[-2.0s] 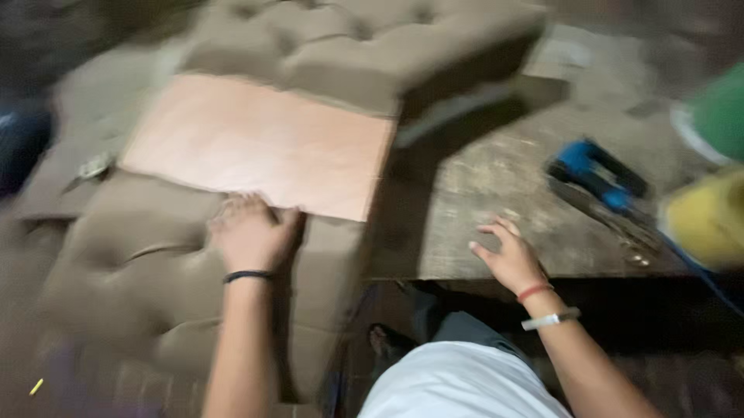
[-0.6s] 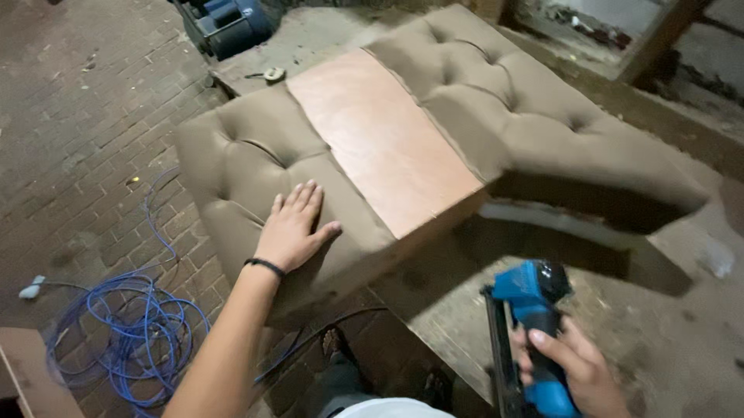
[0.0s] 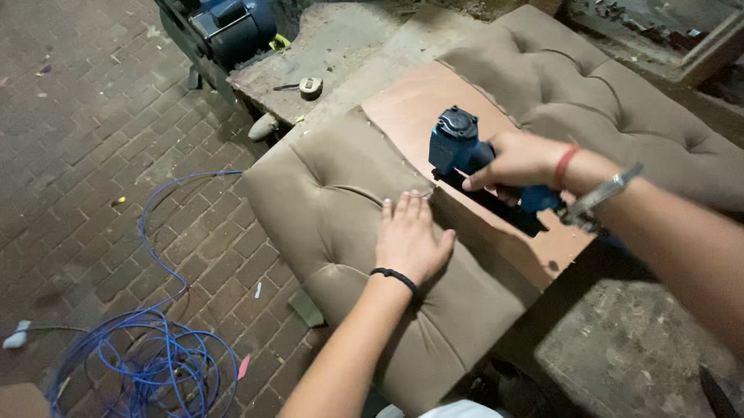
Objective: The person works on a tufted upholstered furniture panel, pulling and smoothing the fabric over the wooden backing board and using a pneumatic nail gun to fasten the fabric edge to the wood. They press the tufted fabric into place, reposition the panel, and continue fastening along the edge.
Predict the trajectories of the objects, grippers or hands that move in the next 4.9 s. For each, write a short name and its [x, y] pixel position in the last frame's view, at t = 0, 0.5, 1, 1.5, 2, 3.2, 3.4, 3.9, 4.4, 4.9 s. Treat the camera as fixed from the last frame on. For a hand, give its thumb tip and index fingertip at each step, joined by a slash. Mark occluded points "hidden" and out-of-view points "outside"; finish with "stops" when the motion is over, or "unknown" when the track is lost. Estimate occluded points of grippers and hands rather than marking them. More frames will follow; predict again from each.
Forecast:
blue pneumatic nail gun: [479, 165] [456, 157] [508, 205] [546, 169] [543, 186] outside outside outside [692, 382] [679, 373]
left hand: [450, 234]/[419, 197] [457, 232]/[428, 193] [457, 237]/[430, 198] [454, 234]/[429, 197] [457, 238]/[434, 203] outside/[729, 370] outside outside outside/[599, 409] outside/[594, 397]
right hand: [467, 187]/[483, 188] [452, 176]/[473, 176] [505, 227]/[527, 227] [545, 203]/[560, 175] [513, 216]/[530, 174] outside/[721, 417] outside outside outside outside

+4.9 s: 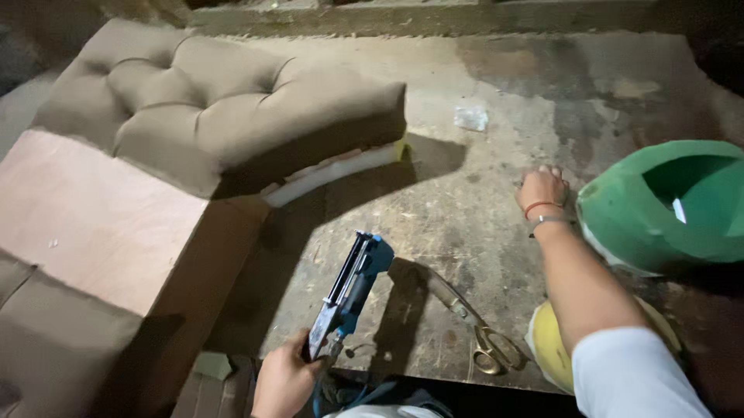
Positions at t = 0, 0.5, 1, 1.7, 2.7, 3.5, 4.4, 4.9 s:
blue pneumatic nail gun: [352, 284] [288, 299] [145, 278] [9, 260] [17, 283] [94, 297] [83, 234] outside
strip of metal staples: [448, 207] [314, 246] hidden hidden hidden hidden hidden hidden
left hand: [321, 363]/[314, 342] [277, 368]/[273, 348] [181, 364]/[188, 339] [43, 280]/[106, 289] [112, 302]/[112, 284] [112, 302]/[106, 283] [63, 274]/[47, 256] [54, 272]/[51, 259]
right hand: [518, 184]/[522, 176] [312, 253]/[304, 239] [255, 242]/[268, 228] [57, 265]/[57, 259] [87, 260]/[97, 249] [155, 309]/[174, 288] [131, 245]/[148, 223] outside

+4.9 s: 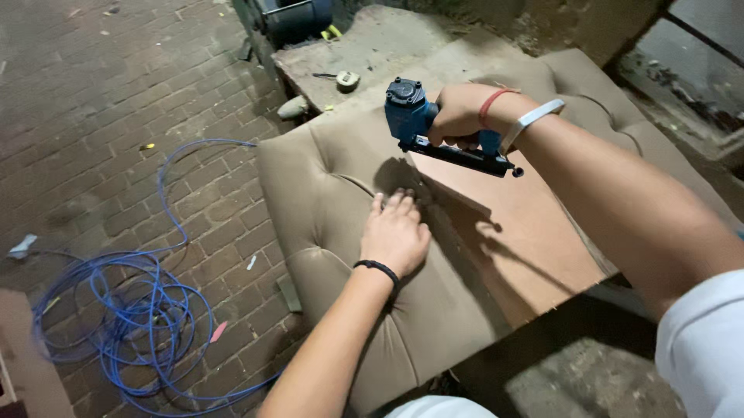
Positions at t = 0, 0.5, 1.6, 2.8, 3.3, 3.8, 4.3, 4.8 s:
blue pneumatic nail gun: [436, 128] [500, 147] [512, 215] [510, 207] [512, 208] [628, 271] stops
tufted upholstered panel: [500, 203] [500, 203] [500, 203] [500, 203] [500, 203] [491, 207] [569, 236] [564, 233]
left hand: [423, 226]/[412, 206] [420, 226]/[414, 198] [420, 235]/[415, 218] [441, 302]/[435, 257] [359, 314]/[354, 280] [341, 348]/[315, 293] [452, 412]/[454, 399] [513, 339]/[532, 321]
right hand: [434, 144]/[451, 144] [500, 179]/[504, 152] [502, 246]/[511, 214] [499, 243]/[506, 208] [501, 245]/[507, 213] [524, 323]/[524, 312] [552, 388]/[563, 372] [530, 374]/[566, 364]

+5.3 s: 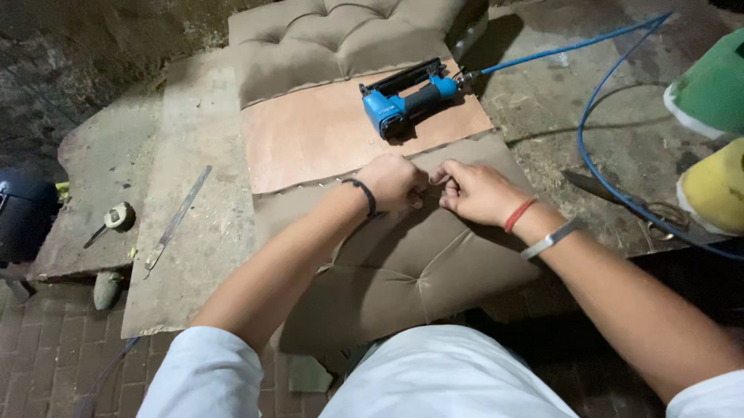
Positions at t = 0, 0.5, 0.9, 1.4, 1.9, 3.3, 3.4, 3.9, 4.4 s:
left hand: [417, 206]/[414, 192] [411, 205]/[418, 192] [405, 215]/[412, 203] [435, 217]/[440, 205] [431, 220]/[438, 208] [321, 257]/[313, 244] [311, 261]/[308, 246] [311, 253]/[308, 248] [403, 261]/[404, 252]
right hand: [442, 198]/[438, 182] [441, 197]/[432, 179] [452, 204]/[444, 178] [464, 219]/[462, 209] [458, 215]/[461, 211] [399, 205]/[395, 199] [389, 207]/[385, 204] [419, 217]/[413, 210] [481, 229]/[474, 217]

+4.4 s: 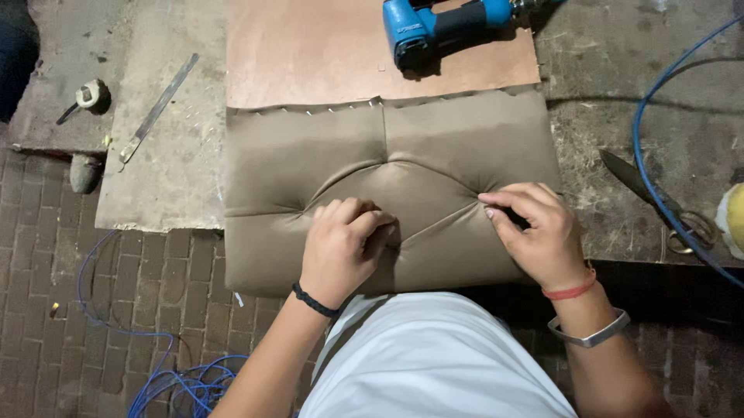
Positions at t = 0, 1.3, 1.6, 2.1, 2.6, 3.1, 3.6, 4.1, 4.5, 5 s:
left hand: [389, 231]/[392, 221] [300, 201]/[296, 188] [302, 182]/[300, 179] [313, 185]/[306, 185] [300, 201]/[300, 193] [305, 210]/[308, 200] [309, 202]/[313, 200] [284, 190]/[280, 169] [360, 226]/[342, 169] [366, 221]/[348, 158]
right hand: [491, 212]/[486, 197] [391, 202]/[379, 181] [321, 182]/[310, 168] [313, 175]/[315, 164] [364, 153]/[350, 140] [367, 155]/[360, 144] [371, 242]/[383, 234] [406, 236]/[403, 229] [404, 225]/[402, 221] [409, 204]/[405, 204]

